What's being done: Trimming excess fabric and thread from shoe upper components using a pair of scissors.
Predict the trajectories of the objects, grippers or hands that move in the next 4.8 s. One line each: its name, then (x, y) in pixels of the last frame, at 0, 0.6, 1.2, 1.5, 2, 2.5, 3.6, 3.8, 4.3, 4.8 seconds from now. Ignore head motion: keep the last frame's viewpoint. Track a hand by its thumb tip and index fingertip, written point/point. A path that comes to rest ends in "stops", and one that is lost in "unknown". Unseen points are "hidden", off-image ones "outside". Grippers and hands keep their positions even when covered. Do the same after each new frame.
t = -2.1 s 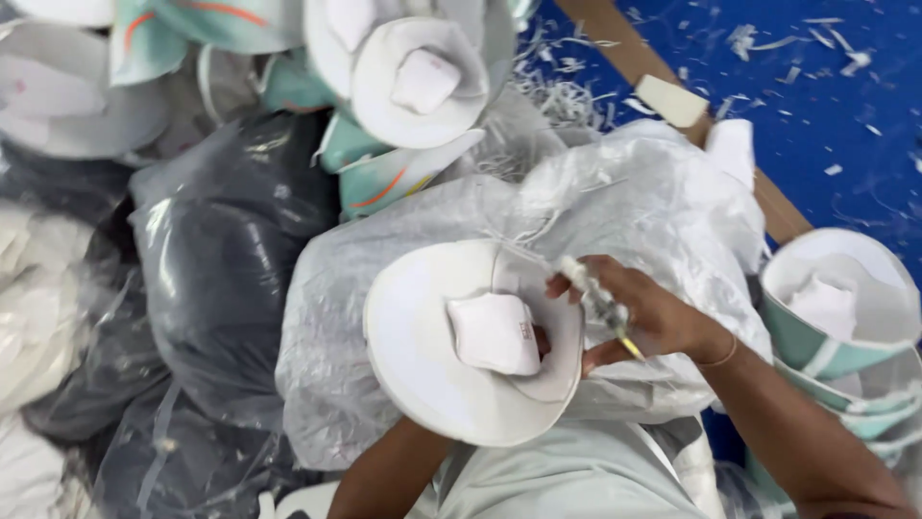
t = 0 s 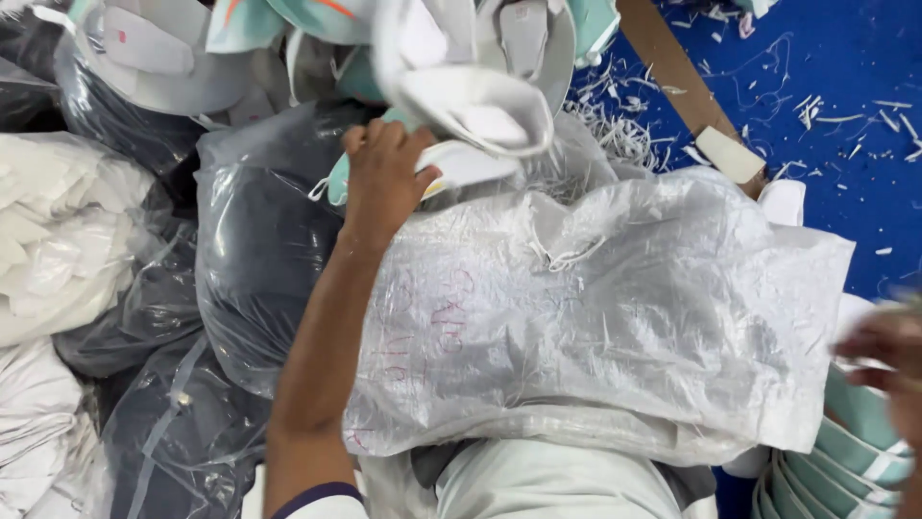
scissors with brass handles: hidden (541, 330) (556, 319) (546, 293) (545, 289) (585, 253) (463, 230) (470, 230) (445, 234) (437, 208)
white and mint shoe upper: (425, 170) (376, 214) (389, 206) (387, 209) (391, 211) (403, 204) (341, 259) (330, 270) (314, 276) (319, 304)
white and mint shoe upper: (425, 36) (425, 36) (425, 36) (425, 36) (425, 36) (548, 136) (577, 128) stops
white and mint shoe upper: (475, 110) (475, 110) (475, 110) (475, 110) (475, 110) (551, 198) (598, 190) stops
white and mint shoe upper: (392, 149) (392, 149) (392, 149) (392, 149) (392, 149) (392, 149) (392, 149) (392, 149) (392, 149) (365, 174)
left hand: (434, 173)/(425, 150) (435, 262)/(440, 257) (458, 215)/(502, 179) (467, 220)/(512, 190) (472, 222)/(520, 195) (427, 209)/(444, 168) (321, 321)/(324, 307) (328, 354)/(352, 332) (315, 367)/(335, 343) (315, 376)/(328, 356)

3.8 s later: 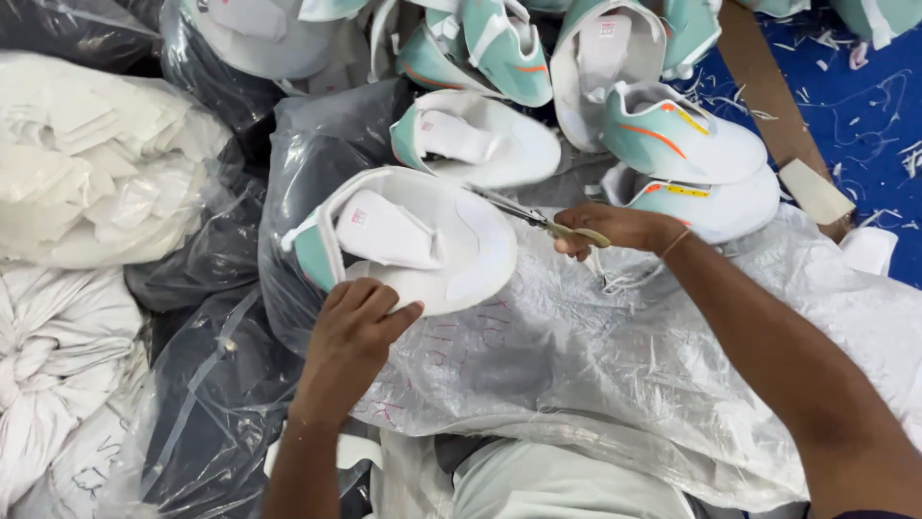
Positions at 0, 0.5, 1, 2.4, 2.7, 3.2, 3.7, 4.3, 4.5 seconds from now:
scissors with brass handles: (539, 221) (512, 221) (509, 193) (731, 288) (720, 227) (685, 291) (654, 267) (847, 361) (850, 375)
white and mint shoe upper: (406, 241) (389, 245) (387, 273) (562, 158) stops
white and mint shoe upper: (683, 137) (683, 137) (683, 137) (745, 27) (668, 131) (562, 175) (557, 157) (757, 318) (736, 328)
white and mint shoe upper: (691, 202) (691, 202) (691, 202) (806, 96) (765, 176) (606, 191) (643, 178) stops
white and mint shoe upper: (474, 140) (474, 140) (465, 148) (685, 224) stops
left hand: (389, 325)/(416, 307) (374, 335)/(396, 315) (370, 343)/(385, 327) (649, 88)/(633, 74) (578, 189)/(557, 184) (473, 230)/(471, 224) (475, 236)/(474, 223) (699, 343)/(708, 326) (735, 340)/(758, 326)
right hand: (553, 245)/(560, 251) (525, 242)/(541, 254) (527, 230)/(536, 235) (780, 339)/(697, 334) (765, 272)/(664, 280) (759, 331)/(660, 356) (654, 304)/(638, 326) (788, 381)/(797, 380) (787, 393)/(794, 391)

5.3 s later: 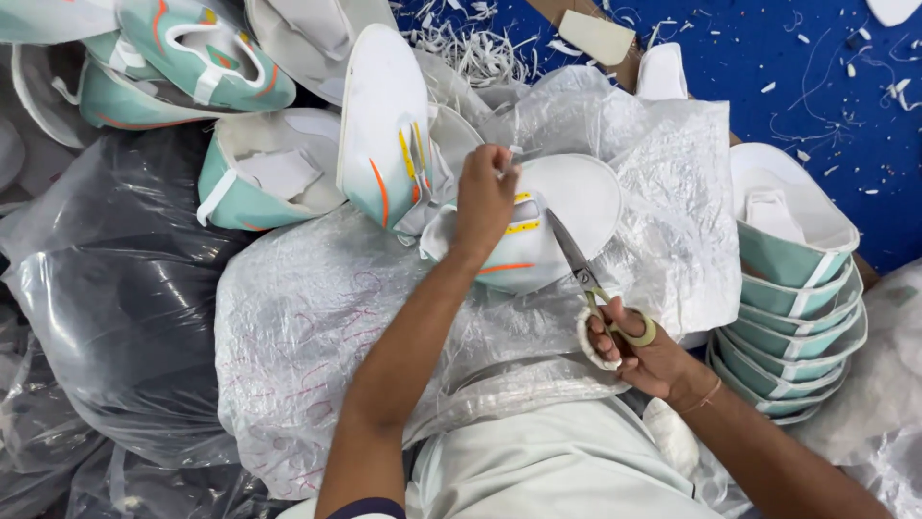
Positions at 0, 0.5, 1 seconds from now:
left hand: (526, 171)/(515, 170) (557, 192)/(538, 194) (530, 177)/(523, 166)
right hand: (620, 298)/(599, 331) (620, 286)/(591, 324) (635, 283)/(606, 324)

